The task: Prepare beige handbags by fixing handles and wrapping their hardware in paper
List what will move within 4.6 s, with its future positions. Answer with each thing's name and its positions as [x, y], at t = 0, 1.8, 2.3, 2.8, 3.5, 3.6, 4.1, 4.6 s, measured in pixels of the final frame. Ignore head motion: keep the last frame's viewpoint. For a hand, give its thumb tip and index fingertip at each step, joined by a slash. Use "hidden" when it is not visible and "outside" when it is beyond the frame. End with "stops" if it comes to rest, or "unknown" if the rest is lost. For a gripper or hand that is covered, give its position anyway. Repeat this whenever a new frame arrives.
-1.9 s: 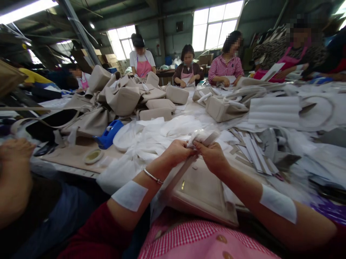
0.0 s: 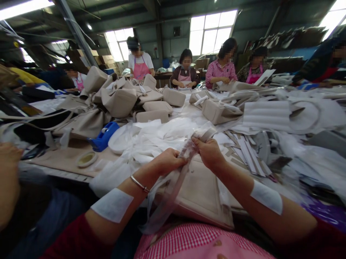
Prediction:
beige handbag with gold zipper: [197, 191] [198, 192] [202, 192] [200, 188] [202, 186] [200, 184] [201, 187] [204, 188]
translucent white strap sleeve: [174, 180] [181, 174] [185, 173] [159, 145] [169, 124] [168, 124] [176, 138] [178, 147]
left hand: [188, 162]/[184, 168] [194, 157]/[193, 162] [186, 191]/[185, 199] [177, 136]/[173, 145] [192, 96]/[193, 102] [186, 99]/[188, 104] [196, 117]/[192, 123] [200, 122]/[195, 130]
right hand: [192, 137]/[191, 136] [198, 141]/[194, 141] [198, 141]/[198, 139] [203, 142]/[201, 148] [194, 137]/[194, 140] [198, 141]/[197, 143] [198, 118]/[192, 110] [198, 124]/[188, 115]

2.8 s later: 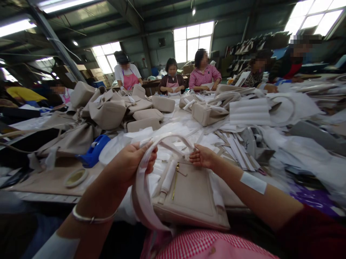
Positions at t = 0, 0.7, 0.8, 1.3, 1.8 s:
translucent white strap sleeve: [147, 155] [155, 132] [154, 133] [162, 145] [164, 154]
left hand: [159, 145]/[156, 154] [171, 105]/[171, 111] [167, 108]/[168, 113] [177, 124]/[174, 130] [182, 129]/[177, 136]
right hand: [193, 145]/[191, 151] [182, 142]/[183, 145] [187, 145]/[187, 147] [183, 123]/[176, 116] [181, 130]/[172, 122]

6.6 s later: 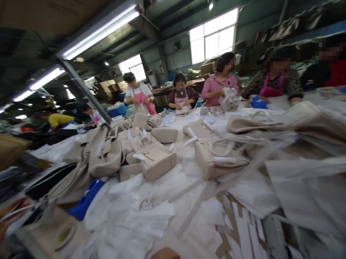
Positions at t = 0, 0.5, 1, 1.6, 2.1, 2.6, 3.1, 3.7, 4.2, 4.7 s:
beige handbag with gold zipper: [157, 160] [149, 161] [156, 171] [179, 258] [172, 246] [167, 231] [124, 218] hidden hidden outside

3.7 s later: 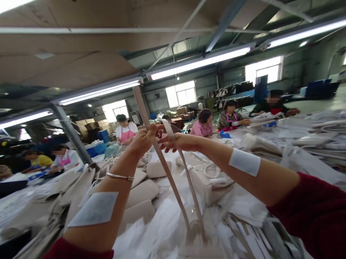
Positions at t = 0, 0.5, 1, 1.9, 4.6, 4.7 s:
beige handbag with gold zipper: [197, 248] outside outside outside outside outside
translucent white strap sleeve: hidden hidden hidden hidden [134, 229] outside
left hand: [158, 125]/[165, 130] [170, 149]/[177, 148] [193, 235]/[201, 228] outside [132, 222]/[129, 230] [155, 240]/[152, 253]
right hand: [162, 145]/[160, 147] [176, 171]/[171, 161] unknown

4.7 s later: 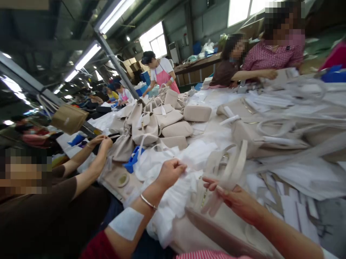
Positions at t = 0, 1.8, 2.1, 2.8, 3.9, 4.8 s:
beige handbag with gold zipper: [227, 219] hidden hidden [223, 217] [227, 202] [229, 199]
translucent white strap sleeve: [184, 176] hidden hidden hidden [195, 206] [195, 207]
left hand: [185, 161]/[183, 167] [129, 179]/[122, 179] [125, 181]/[125, 182] unknown

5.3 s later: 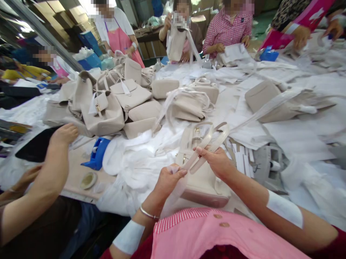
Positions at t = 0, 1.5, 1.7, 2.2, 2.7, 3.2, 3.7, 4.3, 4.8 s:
beige handbag with gold zipper: [204, 174] [202, 179] [203, 179] [205, 179] [205, 178] [205, 179] [205, 181] [205, 179] [205, 178]
translucent white strap sleeve: [176, 189] [175, 185] [174, 183] [185, 186] [180, 184] [176, 182] [183, 179] [182, 176] [183, 175]
left hand: [185, 171]/[182, 176] [188, 166]/[187, 165] [178, 164]/[176, 159] [182, 170]/[190, 180] [175, 165]/[190, 176] [171, 164]/[180, 174] [183, 173]/[181, 166] [184, 175]/[184, 180] [185, 175]/[183, 182]
right hand: [197, 148]/[195, 151] [193, 160]/[185, 162] [197, 151]/[187, 156] [203, 143]/[192, 152] [206, 141]/[195, 150] [205, 142]/[194, 150] [207, 142]/[195, 150] [205, 141]/[194, 148] [204, 140]/[193, 147]

